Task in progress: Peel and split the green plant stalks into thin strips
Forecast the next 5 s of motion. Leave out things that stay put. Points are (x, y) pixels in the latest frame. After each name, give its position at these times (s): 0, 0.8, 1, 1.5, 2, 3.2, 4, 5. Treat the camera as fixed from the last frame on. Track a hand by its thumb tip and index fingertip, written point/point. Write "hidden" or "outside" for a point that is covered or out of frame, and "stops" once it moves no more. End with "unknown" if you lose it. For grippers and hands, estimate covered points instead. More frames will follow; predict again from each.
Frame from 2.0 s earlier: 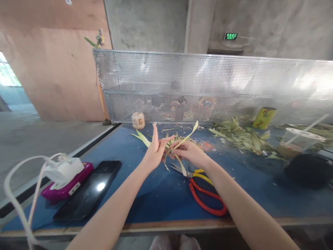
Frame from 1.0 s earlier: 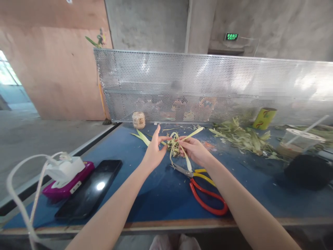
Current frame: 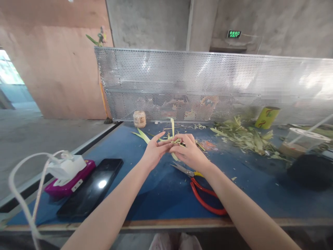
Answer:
pale green forked leaf strip: (173, 140) (175, 144) (175, 144) (173, 142) (177, 144) (173, 143) (171, 145) (170, 147)
left hand: (172, 144)/(165, 132) (176, 146)/(168, 128) (176, 145)/(167, 130) (173, 144)/(165, 133) (176, 146)/(167, 128) (174, 146)/(161, 134) (174, 146)/(160, 131) (175, 149)/(156, 131)
right hand: (175, 151)/(170, 153) (176, 145)/(176, 145) (176, 145)/(176, 145) (175, 150)/(174, 150) (173, 146)/(176, 157) (176, 147)/(173, 147) (176, 148)/(173, 147) (174, 150)/(175, 149)

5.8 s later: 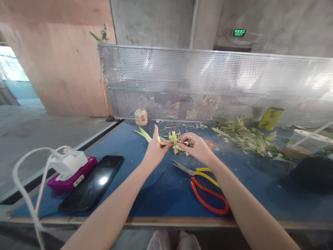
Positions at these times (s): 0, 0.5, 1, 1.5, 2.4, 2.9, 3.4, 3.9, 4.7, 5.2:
right hand: (181, 145)/(182, 146) (180, 148)/(180, 148) (179, 150)/(179, 152) (178, 150)/(178, 152) (176, 151)/(173, 153) (179, 152)/(174, 153) (176, 151)/(171, 150) (175, 150)/(173, 147) (173, 156)/(175, 161) (174, 155)/(174, 146)

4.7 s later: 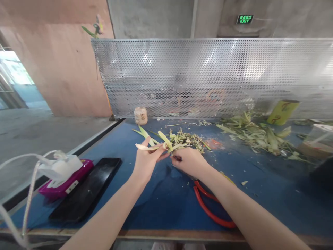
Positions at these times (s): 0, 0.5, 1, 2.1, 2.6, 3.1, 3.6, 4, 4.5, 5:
pale green forked leaf strip: (169, 147) (165, 146) (169, 148) (169, 149) (172, 151) (171, 150) (174, 144) (173, 146) (176, 147) (177, 150)
right hand: (174, 158)/(177, 163) (175, 157)/(175, 147) (175, 147)/(178, 156) (186, 135)/(176, 140) (177, 145)/(179, 147) (171, 152)/(167, 150) (175, 145)/(170, 145) (173, 151)/(172, 147) (173, 151)/(173, 149) (171, 150)/(170, 157)

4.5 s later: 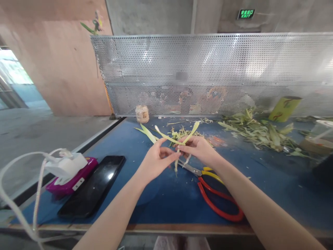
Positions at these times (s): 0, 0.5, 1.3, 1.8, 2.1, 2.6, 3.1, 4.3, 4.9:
pale green forked leaf strip: (180, 144) (181, 147) (176, 142) (178, 143) (175, 147) stops
left hand: (179, 152)/(172, 137) (170, 143)/(159, 127) (177, 151)/(165, 132) (181, 155)/(159, 131) (176, 150)/(168, 133) (174, 148)/(161, 128) (180, 157)/(173, 140) (179, 151)/(169, 137) (174, 146)/(162, 133)
right hand: (177, 148)/(176, 146) (175, 146)/(174, 154) (177, 145)/(178, 143) (178, 145)/(177, 143) (176, 148)/(173, 147) (176, 147)/(173, 146) (176, 150)/(175, 146) (176, 146)/(175, 144) (173, 151)/(168, 144)

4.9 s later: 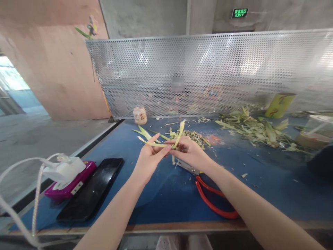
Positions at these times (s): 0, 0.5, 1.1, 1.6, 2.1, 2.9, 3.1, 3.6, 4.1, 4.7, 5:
pale green forked leaf strip: (173, 147) (172, 150) (167, 148) (168, 148) (172, 150) (175, 144) (174, 144) (174, 145) (172, 148) stops
right hand: (170, 151)/(166, 144) (171, 153)/(167, 142) (170, 158)/(164, 144) (173, 152)/(166, 144) (168, 154)/(168, 151) (172, 146)/(174, 142) (171, 148)/(173, 145) (173, 146)/(173, 146) (172, 145)/(172, 145) (174, 144)/(175, 149) (174, 144)/(176, 150)

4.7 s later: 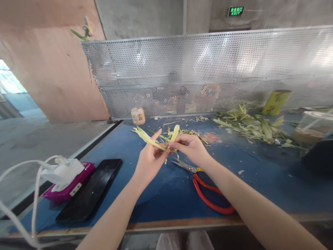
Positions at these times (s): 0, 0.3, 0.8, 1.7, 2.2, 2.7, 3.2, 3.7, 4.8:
pale green forked leaf strip: (168, 148) (169, 149) (168, 148) (167, 148) (167, 147) (168, 149) (165, 144) (160, 143) (157, 145)
left hand: (172, 149)/(160, 130) (172, 150)/(163, 133) (167, 143)/(155, 130) (164, 143)/(141, 126) (171, 150)/(148, 128) (171, 150)/(157, 132) (168, 147)/(149, 132) (164, 143)/(147, 129) (160, 142)/(153, 136)
right hand: (170, 144)/(172, 149) (171, 144)/(173, 149) (172, 139)/(169, 138) (166, 151)/(165, 155) (168, 153)/(168, 138) (172, 157)/(167, 143) (169, 152)/(173, 150) (169, 156)/(168, 159) (172, 150)/(174, 155)

